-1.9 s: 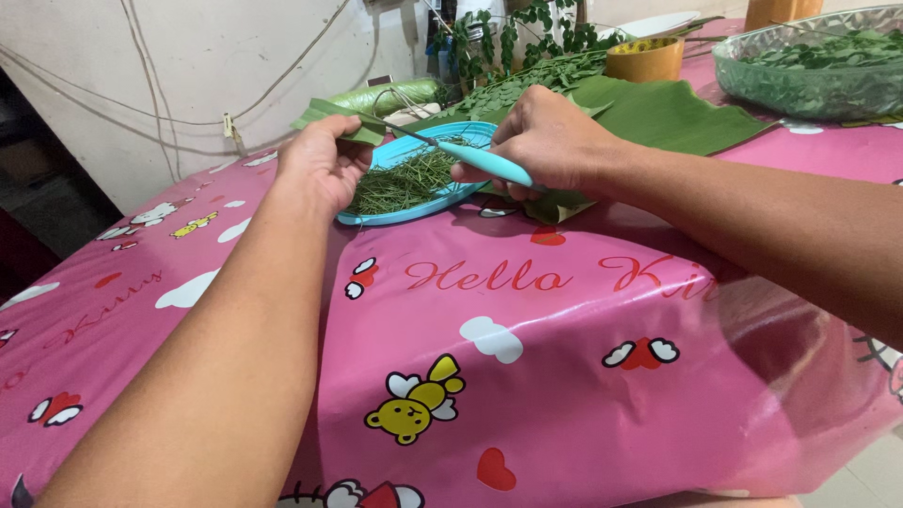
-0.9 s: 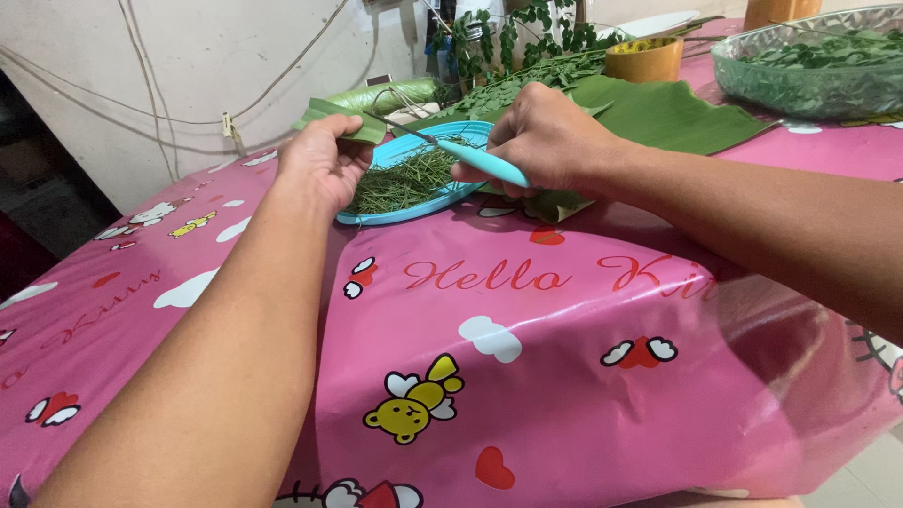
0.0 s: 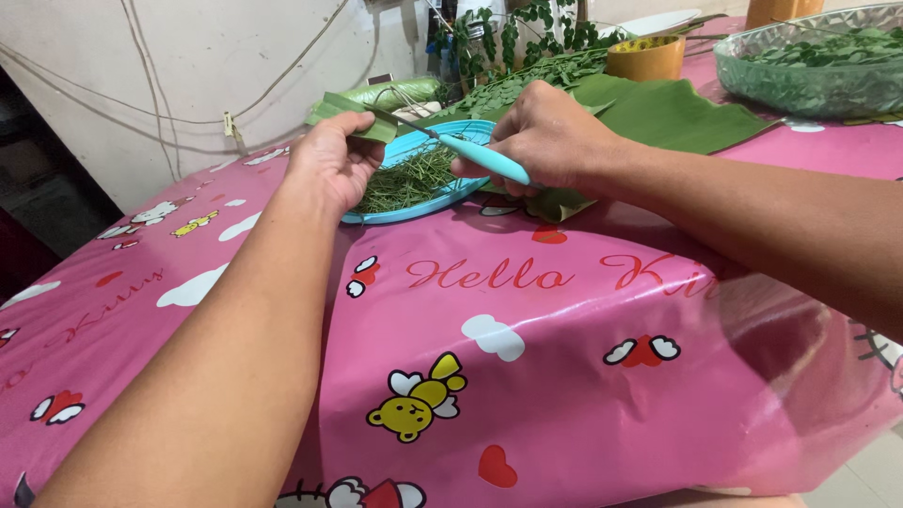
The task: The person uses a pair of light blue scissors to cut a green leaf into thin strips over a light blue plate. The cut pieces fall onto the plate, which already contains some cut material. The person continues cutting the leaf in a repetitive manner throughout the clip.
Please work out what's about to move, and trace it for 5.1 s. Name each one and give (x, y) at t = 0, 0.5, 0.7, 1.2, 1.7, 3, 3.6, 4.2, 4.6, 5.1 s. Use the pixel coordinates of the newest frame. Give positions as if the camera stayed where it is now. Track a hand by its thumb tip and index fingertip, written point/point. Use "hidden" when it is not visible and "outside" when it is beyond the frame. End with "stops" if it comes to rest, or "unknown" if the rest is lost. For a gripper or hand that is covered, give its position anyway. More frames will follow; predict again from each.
folded green leaf piece: (357, 116) (358, 115) (356, 115) (359, 115) (367, 115) (380, 120) (388, 122) (398, 126) (406, 128) (381, 132)
left hand: (367, 114)/(362, 112) (367, 113)/(362, 112) (367, 113)/(362, 112) (367, 114)/(362, 113) (377, 114)/(370, 113) (380, 110)/(382, 111) (386, 110)/(390, 113) (398, 114)/(403, 113) (412, 116)/(417, 117) (381, 118)/(384, 119)
right hand: (457, 169)/(491, 183) (464, 160)/(479, 172) (459, 166)/(492, 181) (459, 169)/(492, 185) (456, 165)/(489, 182) (457, 165)/(483, 176) (458, 161)/(489, 181) (459, 165)/(493, 178) (460, 156)/(505, 182) (461, 151)/(488, 169)

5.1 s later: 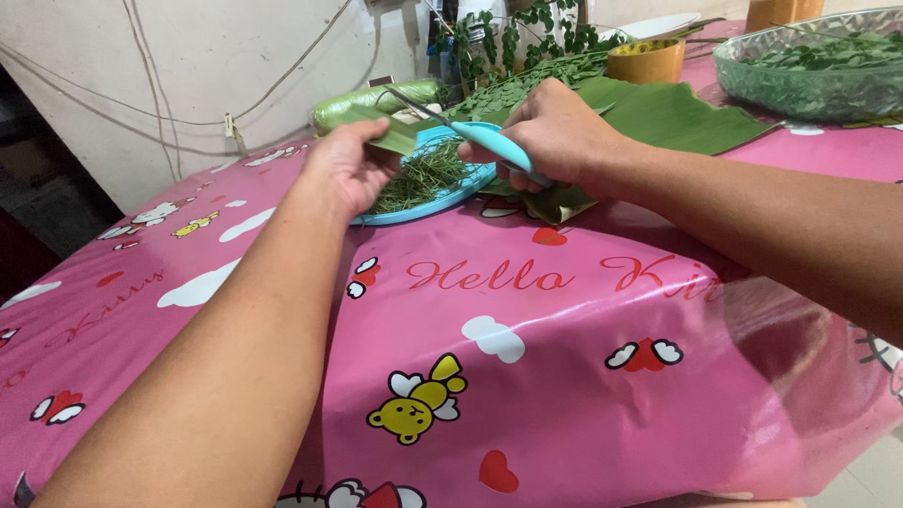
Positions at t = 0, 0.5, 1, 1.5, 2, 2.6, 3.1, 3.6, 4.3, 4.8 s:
light blue scissors: (464, 130) (458, 150) stops
folded green leaf piece: (384, 133) (350, 120) (349, 120) (349, 121) (351, 121) (354, 118) (353, 119) (365, 122) (376, 128) (375, 131)
left hand: (384, 118)/(386, 119) (360, 118)/(356, 118) (360, 118)/(353, 119) (359, 120)/(354, 121) (361, 119)/(352, 118) (363, 116)/(355, 115) (364, 116)/(357, 115) (373, 118)/(368, 117) (378, 123)/(382, 122) (376, 121)/(379, 124)
right hand: (464, 152)/(491, 170) (464, 176)/(500, 188) (463, 177)/(498, 186) (464, 175)/(500, 184) (460, 170)/(493, 183) (463, 171)/(495, 186) stops

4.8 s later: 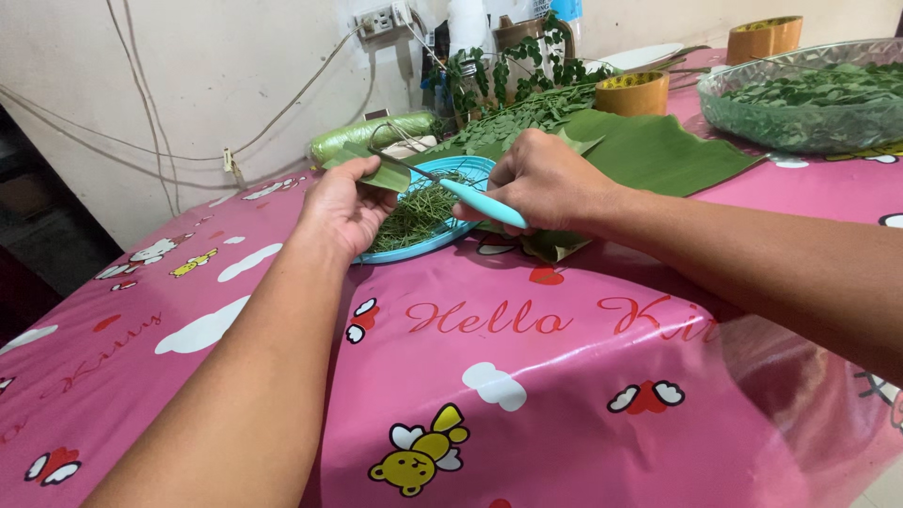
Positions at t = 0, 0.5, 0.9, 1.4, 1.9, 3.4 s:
folded green leaf piece: (372, 165) (380, 166) (385, 167) (396, 168) (381, 170) (401, 170)
left hand: (373, 156)/(376, 158) (380, 155)/(385, 158) (381, 156)/(385, 157) (395, 156)/(398, 156) (378, 158)/(382, 159) (399, 157)/(405, 156)
right hand: (460, 213)/(491, 222) (458, 209)/(493, 223) (459, 211)/(494, 223) (457, 205)/(493, 223) (455, 207)/(493, 221) (456, 194)/(487, 213)

